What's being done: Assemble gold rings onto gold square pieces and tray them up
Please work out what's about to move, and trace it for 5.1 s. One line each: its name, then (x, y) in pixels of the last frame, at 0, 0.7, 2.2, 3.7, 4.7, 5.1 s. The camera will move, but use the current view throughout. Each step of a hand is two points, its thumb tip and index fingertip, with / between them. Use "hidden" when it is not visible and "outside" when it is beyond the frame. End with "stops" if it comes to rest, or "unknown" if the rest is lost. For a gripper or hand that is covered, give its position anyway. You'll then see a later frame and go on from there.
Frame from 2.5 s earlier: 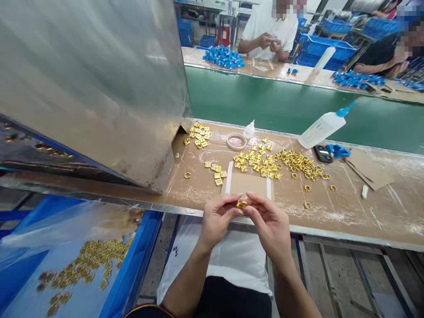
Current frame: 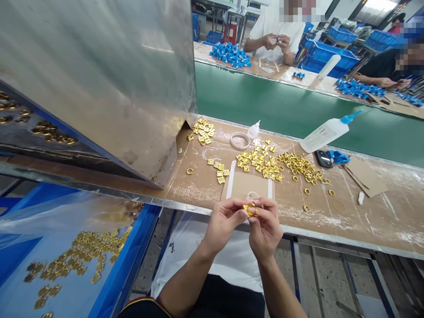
gold square piece: (246, 209) (248, 217) (236, 217) (233, 208) (233, 207) (231, 206)
gold ring: (252, 211) (252, 220) (249, 214) (249, 209) (246, 205) (244, 206)
left hand: (250, 213)/(253, 209) (246, 218)/(252, 213) (243, 219)/(233, 219) (244, 207)/(235, 215) (240, 203)/(236, 209) (241, 205)/(239, 207)
right hand: (252, 214)/(247, 213) (249, 222)/(245, 220) (243, 210)/(241, 213) (244, 211)/(240, 217) (243, 206)/(239, 211) (241, 206)/(240, 202)

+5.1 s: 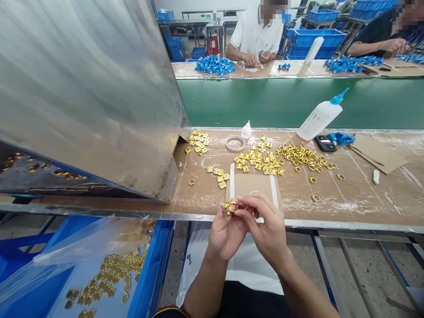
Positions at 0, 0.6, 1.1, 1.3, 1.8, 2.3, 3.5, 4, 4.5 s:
gold square piece: (227, 208) (226, 212) (233, 220) (233, 215) (232, 212) (233, 211) (141, 263) (103, 303) (70, 305)
gold ring: (233, 207) (231, 210) (237, 218) (238, 213) (237, 211) (237, 211) (187, 182) stops
left hand: (235, 206)/(236, 209) (229, 206)/(231, 217) (232, 221)/(235, 224) (232, 213)/(236, 211) (238, 220)/(236, 204) (235, 215)/(240, 205) (128, 273)/(152, 253) outside/(120, 284) outside/(89, 284)
right hand: (239, 207)/(235, 204) (236, 211)/(233, 211) (239, 214)/(235, 217) (239, 211)/(237, 215) (239, 211)/(234, 212) (241, 208)/(234, 213) (133, 229)/(131, 229) (91, 183)/(98, 170) unknown

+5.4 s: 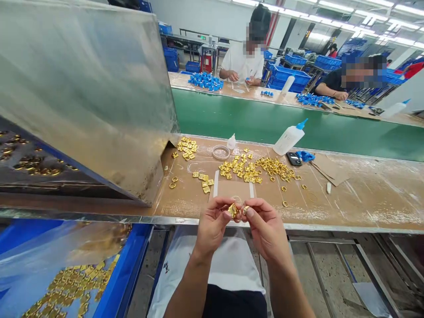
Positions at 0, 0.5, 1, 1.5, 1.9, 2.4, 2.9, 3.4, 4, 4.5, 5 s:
gold square piece: (233, 210) (228, 210) (225, 211) (227, 211) (222, 209) (223, 209) (225, 209) (224, 211) (220, 209) (222, 205) (208, 216)
gold ring: (246, 210) (237, 208) (232, 211) (232, 211) (236, 211) (239, 207) (231, 209) (228, 210) (223, 209) (227, 205) (253, 194)
left hand: (231, 213)/(234, 203) (227, 214)/(231, 203) (225, 215)/(230, 205) (229, 218)/(232, 208) (220, 211)/(226, 203) (223, 214)/(228, 204) (227, 214)/(229, 205) (228, 216)/(228, 208) (219, 213)/(222, 205) (220, 202)/(225, 201) (206, 215)/(211, 210)
right hand: (247, 209)/(245, 203) (238, 207)/(237, 205) (231, 213)/(229, 210) (232, 212)/(229, 213) (237, 209)/(234, 210) (237, 207)/(233, 206) (232, 210)/(228, 208) (229, 211)/(224, 214) (229, 211)/(219, 202) (229, 208)/(227, 205) (252, 194)/(251, 193)

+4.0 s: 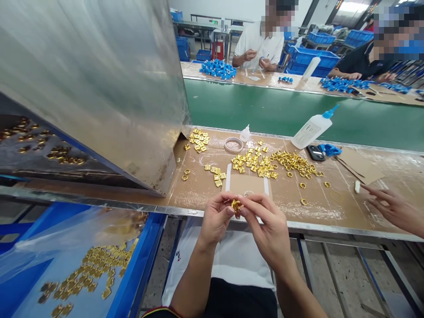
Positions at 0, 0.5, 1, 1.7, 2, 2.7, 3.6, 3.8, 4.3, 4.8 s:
gold square piece: (234, 204) (236, 201) (220, 210) (233, 204) (238, 205) stops
gold ring: (238, 205) (241, 201) (269, 190) (265, 191) stops
thin glue applicator stick: hidden hidden (250, 196) (255, 199) (253, 198) (255, 196) (248, 204) stops
left hand: (233, 209)/(236, 200) (234, 197)/(239, 196) (219, 209)/(224, 204) (235, 206)/(235, 200) (241, 209)/(241, 201) (242, 208)/(243, 202) stops
right hand: (244, 207)/(234, 197) (244, 204)/(241, 200) (267, 189)/(266, 188) (261, 201)/(258, 196) (254, 198)/(248, 198) (261, 193)/(257, 196) (254, 200)/(250, 200) (253, 202)/(249, 201) (250, 202)/(246, 201) (250, 202)/(246, 200)

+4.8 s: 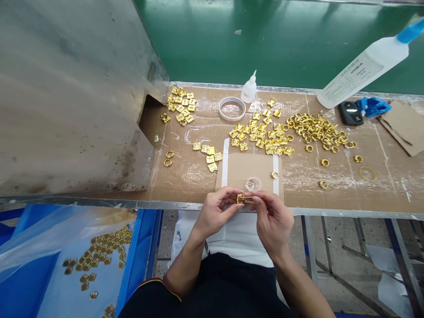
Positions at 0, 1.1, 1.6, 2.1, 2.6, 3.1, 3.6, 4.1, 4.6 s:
thin glue applicator stick: (250, 199) (250, 200) (250, 199) (251, 200) (251, 199) (251, 200) (251, 199) (260, 193) (257, 187)
right hand: (254, 196)/(249, 195) (256, 197)/(249, 198) (257, 197)/(250, 198) (257, 197)/(249, 199) (256, 197)/(250, 199) (256, 197)/(249, 199) (256, 197)/(250, 197) (266, 194)/(260, 191) (284, 178)/(280, 171)

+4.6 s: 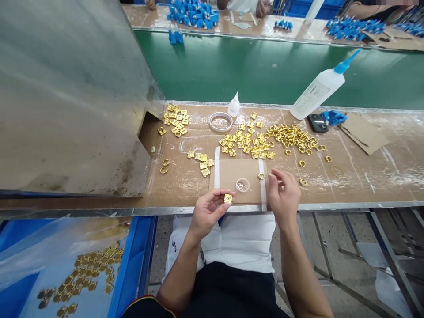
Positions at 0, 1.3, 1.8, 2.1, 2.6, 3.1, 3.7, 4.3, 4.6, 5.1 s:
gold square piece: (228, 199) (255, 223) (246, 218) (243, 213) (246, 209) (247, 207) (247, 206) (245, 206) (248, 209) (253, 212)
gold ring: (261, 176) (278, 229) (273, 218) (261, 213) (252, 206) (251, 205) (251, 205) (251, 208) (253, 209) (259, 211)
left hand: (230, 204)/(230, 194) (267, 236)/(263, 210) (251, 230)/(249, 205) (247, 224)/(245, 201) (255, 219)/(249, 201) (256, 216)/(252, 200) (257, 216)/(252, 199) (250, 214)/(249, 197) (248, 213)/(253, 202) (253, 211)/(260, 213)
right hand: (267, 177)/(265, 172) (283, 233)/(267, 221) (279, 221)/(267, 209) (262, 214)/(259, 205) (255, 207)/(253, 204) (256, 206)/(251, 209) (254, 207)/(248, 208) (280, 210)/(268, 194) (257, 220)/(252, 214) (256, 212)/(253, 213)

